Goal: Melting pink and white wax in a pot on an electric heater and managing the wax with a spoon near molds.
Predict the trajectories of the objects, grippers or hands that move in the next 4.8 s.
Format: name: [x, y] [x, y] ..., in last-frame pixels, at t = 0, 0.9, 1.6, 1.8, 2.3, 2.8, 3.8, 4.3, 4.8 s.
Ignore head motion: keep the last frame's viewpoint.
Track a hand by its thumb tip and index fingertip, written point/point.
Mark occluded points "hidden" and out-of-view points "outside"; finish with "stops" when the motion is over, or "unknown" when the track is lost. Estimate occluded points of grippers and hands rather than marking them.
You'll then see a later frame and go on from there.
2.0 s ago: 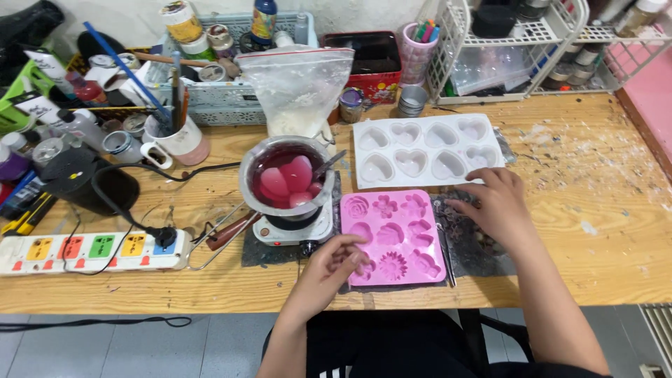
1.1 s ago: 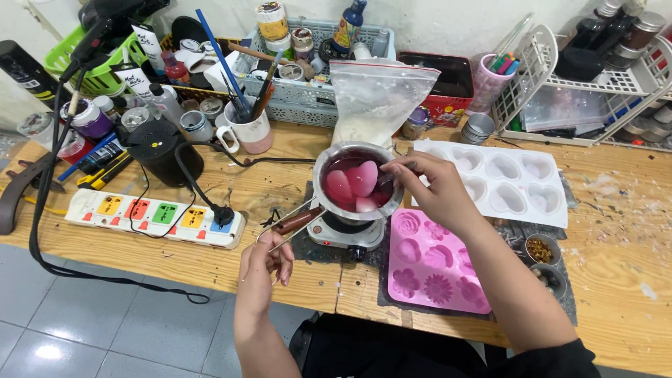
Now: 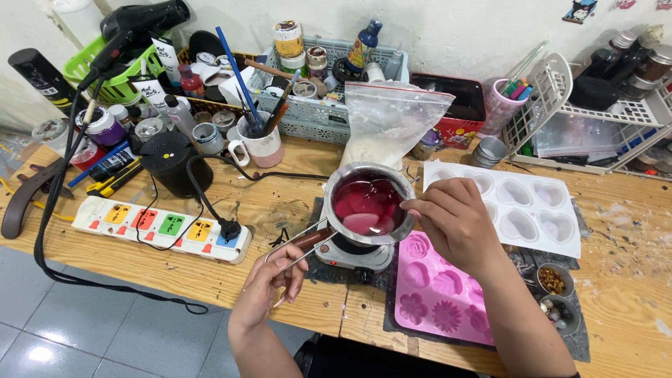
metal spoon: [400, 206] [392, 196] [384, 196] [391, 203] [394, 201] [399, 204] [396, 195] [393, 199] [380, 198]
right hand: [410, 214]/[407, 202] [412, 222]/[407, 210] [408, 222]/[402, 209] [416, 222]/[412, 213] [413, 228]/[413, 217] [415, 202]/[409, 202] [418, 220]/[418, 213] [419, 222]/[415, 213] [399, 226]/[393, 213]

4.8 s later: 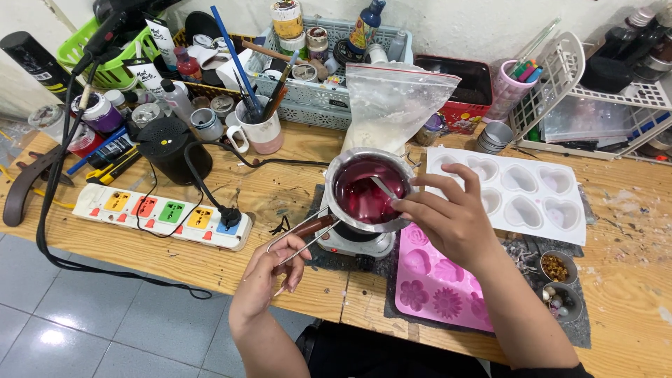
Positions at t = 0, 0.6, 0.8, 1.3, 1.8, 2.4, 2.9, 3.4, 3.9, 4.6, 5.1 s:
metal spoon: [383, 188] [399, 181] [389, 190] [401, 194] [403, 189] [399, 180] [391, 189] [388, 195] [401, 188] [395, 193] [400, 190]
right hand: [402, 217]/[397, 204] [414, 211]/[414, 201] [407, 220]/[405, 207] [414, 201]/[411, 197] [422, 207]/[422, 203] [428, 204]/[423, 199] [407, 216]/[403, 207] [397, 224]/[397, 212] [423, 191]/[417, 192] [413, 199]/[411, 195] [414, 218]/[415, 208]

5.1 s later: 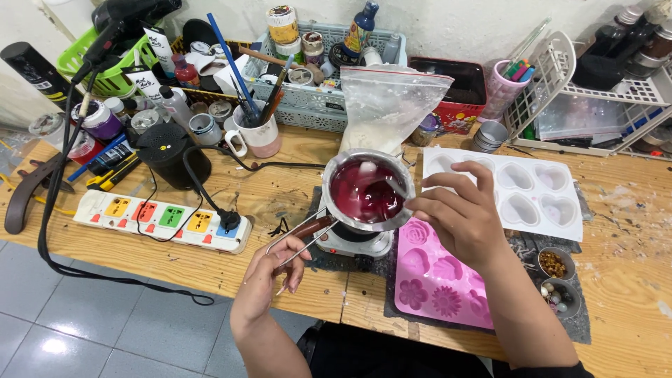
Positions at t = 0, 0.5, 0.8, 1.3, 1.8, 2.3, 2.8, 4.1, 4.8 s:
metal spoon: [395, 187] [394, 187] [390, 185] [389, 190] [388, 189] [395, 182] [391, 174] [390, 192] [387, 202]
right hand: [409, 214]/[410, 204] [403, 210]/[403, 204] [401, 207]/[401, 201] [404, 221]/[405, 208] [397, 215]/[397, 206] [420, 196]/[419, 195] [419, 188]/[417, 188] [422, 210]/[420, 205] [406, 218]/[405, 209]

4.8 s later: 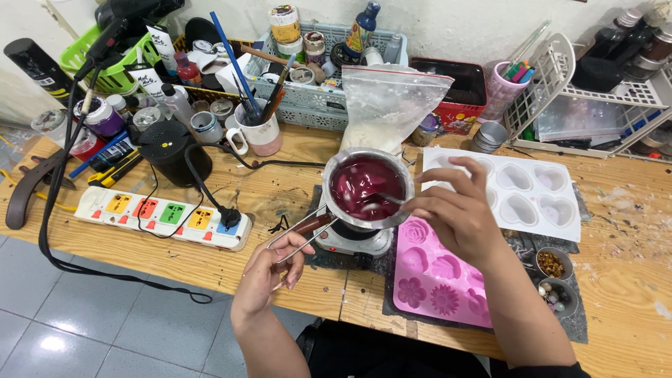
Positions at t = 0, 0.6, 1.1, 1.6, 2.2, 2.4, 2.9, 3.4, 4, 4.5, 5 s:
metal spoon: [387, 198] [393, 180] [392, 179] [392, 179] [392, 171] [391, 172] [393, 174] [394, 172] [388, 183] [390, 192] [387, 190]
left hand: [284, 249]/[308, 252] [285, 247]/[310, 248] [281, 250]/[310, 248] [279, 251]/[310, 246] [281, 247]/[308, 244] [282, 249]/[310, 244] [284, 255]/[313, 248] [290, 262]/[321, 256] [290, 264]/[320, 258] [294, 263]/[319, 257] [286, 253]/[305, 256]
right hand: [406, 215]/[406, 206] [416, 196]/[414, 192] [415, 194]/[415, 191] [415, 193]/[415, 191] [420, 190]/[419, 188] [420, 190]/[419, 188] [421, 190]/[420, 189] [423, 189]/[421, 188] [409, 204]/[407, 197] [409, 211]/[409, 205] [414, 204]/[412, 201]

